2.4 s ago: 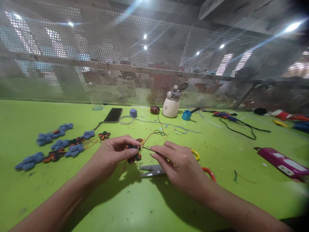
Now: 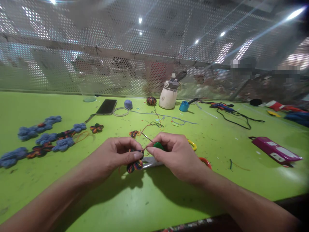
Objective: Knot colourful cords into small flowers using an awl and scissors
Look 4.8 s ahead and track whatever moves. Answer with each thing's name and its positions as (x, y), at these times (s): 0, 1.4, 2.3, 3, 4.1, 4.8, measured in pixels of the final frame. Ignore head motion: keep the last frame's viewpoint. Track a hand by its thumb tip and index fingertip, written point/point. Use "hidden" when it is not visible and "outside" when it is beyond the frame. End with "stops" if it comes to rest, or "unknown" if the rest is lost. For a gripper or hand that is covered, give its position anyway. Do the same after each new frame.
multicoloured cord flower with trailing cord: (135, 163) (130, 152) (132, 151) (137, 149) (140, 171) (143, 153)
green-handled hooked awl: (155, 144) hidden hidden (151, 145) (152, 154) hidden
left hand: (143, 155)/(142, 154) (140, 148)/(139, 146) (139, 148)/(141, 143) (131, 143)/(136, 127) (104, 120)/(105, 121) (111, 128)/(105, 141)
right hand: (149, 150)/(147, 152) (158, 153)/(147, 150) (155, 153)/(148, 152) (145, 150)/(136, 139) (152, 161)/(142, 151) (153, 149)/(143, 141)

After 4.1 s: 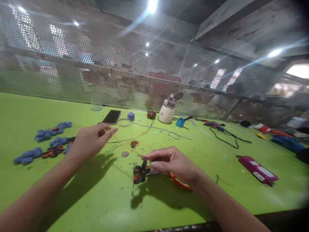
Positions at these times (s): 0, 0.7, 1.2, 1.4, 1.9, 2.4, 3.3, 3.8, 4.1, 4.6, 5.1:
multicoloured cord flower with trailing cord: (141, 173) (144, 159) (133, 156) (133, 152) (135, 158) (133, 152) (129, 152) (130, 154) (129, 153) (129, 152) (126, 153)
left hand: (115, 130)/(116, 131) (120, 137)/(114, 147) (127, 142)/(126, 137) (132, 144)/(125, 154) (141, 152)/(143, 134) (139, 150)/(141, 139) (138, 150)/(140, 140) (139, 153)/(143, 146) (139, 153)/(143, 142) (140, 151)/(140, 138) (138, 152)/(142, 141)
right hand: (150, 165)/(143, 158) (152, 157)/(144, 149) (148, 159)/(141, 153) (147, 159)/(140, 154) (145, 159)/(140, 159) (141, 154)/(141, 160) (148, 159)/(142, 159) (146, 157)/(142, 162) (144, 158)/(140, 163) (142, 155)/(141, 164) (143, 155)/(144, 165)

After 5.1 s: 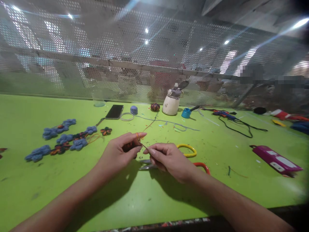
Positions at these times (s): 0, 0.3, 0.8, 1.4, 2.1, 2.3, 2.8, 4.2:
multicoloured cord flower with trailing cord: (130, 148) (131, 147) (130, 150) (130, 151) (133, 155) (132, 152) (135, 152) (128, 148)
green-handled hooked awl: (150, 152) (152, 152) (154, 147) (156, 150) (156, 151) (153, 153) (155, 148) (157, 150)
left hand: (142, 146)/(146, 135) (143, 146)/(144, 132) (141, 143)/(139, 134) (142, 145)/(142, 137) (145, 150)/(142, 126) (146, 151)/(139, 119) (145, 145)/(138, 124) (138, 141)/(140, 126)
right hand: (147, 150)/(149, 160) (150, 147)/(148, 155) (157, 152)/(149, 150) (159, 154)/(155, 159) (154, 150)/(156, 162) (150, 152)/(154, 165) (154, 148)/(150, 153) (157, 152)/(152, 155)

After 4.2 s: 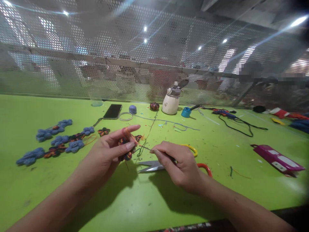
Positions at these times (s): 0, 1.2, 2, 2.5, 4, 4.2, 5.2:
multicoloured cord flower with trailing cord: (127, 151) (129, 158) (142, 162) (150, 161) (144, 167) (144, 166) (144, 164)
green-handled hooked awl: (157, 153) (155, 151) (155, 144) (158, 146) (158, 163) (158, 163) (158, 160)
left hand: (137, 143)/(139, 127) (142, 151)/(145, 138) (150, 161)/(150, 135) (150, 168)/(153, 139) (147, 165)/(154, 151) (147, 165)/(154, 150) (147, 162)/(153, 149)
right hand: (157, 154)/(152, 158) (155, 152)/(153, 159) (157, 146)/(148, 139) (150, 151)/(151, 151) (167, 165)/(147, 166) (165, 164)/(147, 162) (165, 161)/(151, 161)

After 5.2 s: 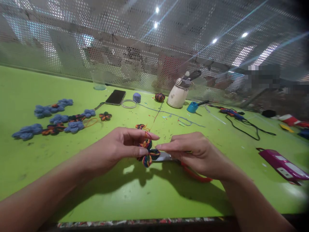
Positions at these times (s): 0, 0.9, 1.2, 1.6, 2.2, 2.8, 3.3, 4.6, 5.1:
multicoloured cord flower with trailing cord: (148, 153) (147, 154) (148, 153) (150, 139) (148, 138) (142, 146) (144, 146) (148, 157) (145, 159)
green-handled hooked awl: (163, 151) (159, 153) hidden hidden hidden (155, 148) (159, 145) (160, 155) (158, 155)
left hand: (151, 151)/(159, 138) (151, 152)/(159, 141) (151, 153)/(159, 143) (146, 148)/(156, 142) (155, 141)/(152, 122) (145, 142)/(147, 139) (148, 142)/(150, 115) (147, 148)/(150, 109) (136, 129)/(129, 147)
right hand: (171, 153)/(156, 150) (173, 154)/(154, 155) (173, 154)/(153, 154) (153, 143)/(147, 144) (161, 143)/(153, 138) (169, 155)/(148, 148) (159, 150)/(147, 144) (163, 158)/(149, 155) (161, 159)/(149, 154)

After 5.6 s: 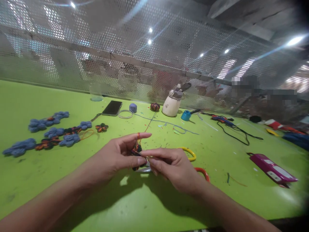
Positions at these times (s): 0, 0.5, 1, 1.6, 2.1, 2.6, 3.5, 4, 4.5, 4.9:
multicoloured cord flower with trailing cord: (138, 157) (137, 164) (137, 165) (138, 166) (138, 166) (137, 167) (136, 172) (140, 173) (140, 173) (139, 162)
green-handled hooked awl: (152, 158) (153, 165) (156, 166) (162, 166) (161, 166) (160, 166) (157, 167) (160, 169) (162, 169) (156, 160)
left hand: (148, 159)/(150, 135) (147, 172)/(153, 142) (146, 174)/(153, 141) (143, 179)/(154, 146) (144, 176)/(155, 143) (143, 177)/(154, 144) (141, 183)/(156, 150) (140, 184)/(159, 151) (137, 184)/(159, 157) (147, 173)/(155, 148)
right hand: (149, 161)/(139, 155) (153, 167)/(153, 170) (157, 167)/(156, 170) (164, 166)/(161, 171) (165, 168)/(162, 171) (162, 168)/(160, 173) (157, 170)/(158, 174) (167, 170)/(165, 180) (162, 176)/(164, 180) (155, 161)/(157, 165)

